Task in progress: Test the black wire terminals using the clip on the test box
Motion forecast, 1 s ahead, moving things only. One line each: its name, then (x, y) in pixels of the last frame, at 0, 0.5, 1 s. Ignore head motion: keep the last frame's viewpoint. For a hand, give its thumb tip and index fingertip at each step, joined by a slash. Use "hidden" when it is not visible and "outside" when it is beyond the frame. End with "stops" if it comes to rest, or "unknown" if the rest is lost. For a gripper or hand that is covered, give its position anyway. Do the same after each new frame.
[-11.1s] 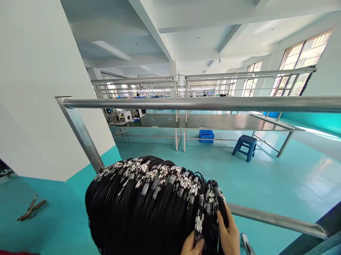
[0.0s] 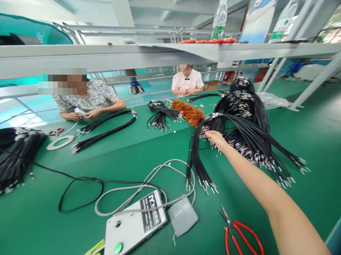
taped bundle of black wires: (216, 117) (211, 117) (234, 94)
right hand: (204, 132)/(204, 132) (191, 123)/(190, 124) (228, 119)/(221, 117)

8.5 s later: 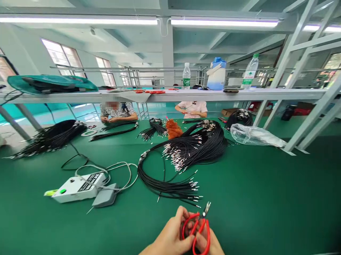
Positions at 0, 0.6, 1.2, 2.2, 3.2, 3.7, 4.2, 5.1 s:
taped bundle of black wires: (142, 160) (140, 166) (138, 184) (123, 208) (127, 203) stops
red-handled scissors: (199, 228) (240, 206) (236, 204) (236, 205) (234, 204) (234, 205) (233, 205) (205, 210)
single black wire with metal terminal: hidden hidden hidden hidden hidden hidden (141, 233) (171, 234)
left hand: (200, 242)/(192, 226) (155, 194)/(158, 191) (179, 193)/(181, 194) outside (122, 252)/(121, 254) (122, 252)/(124, 252) (136, 235)/(132, 235) (187, 225)/(189, 232)
right hand: (197, 237)/(189, 224) (234, 203)/(239, 197) (231, 200)/(237, 198) (241, 195)/(234, 196) (235, 194)/(231, 195) (235, 195)/(231, 196) (234, 196)/(231, 196) (193, 214)/(196, 209)

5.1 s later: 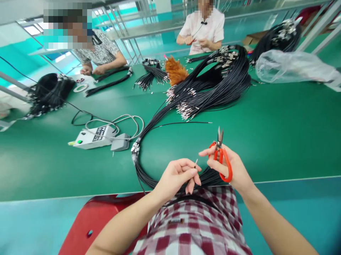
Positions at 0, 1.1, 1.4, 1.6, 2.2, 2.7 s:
red-handled scissors: (220, 156) (207, 164) (209, 165) (208, 164) (211, 161) (213, 161)
single black wire with metal terminal: (182, 174) (182, 171) (182, 171) (183, 171) (182, 170) (179, 167)
left hand: (199, 168)/(201, 171) (193, 168)/(192, 170) (193, 168)/(191, 169) (192, 169)/(191, 170) (191, 167)/(190, 172) (190, 161)/(187, 167)
right hand: (206, 159)/(208, 154) (197, 166)/(199, 166) (197, 167)/(200, 163) (198, 163)/(201, 161) (196, 163)/(203, 160) (201, 162)/(207, 160)

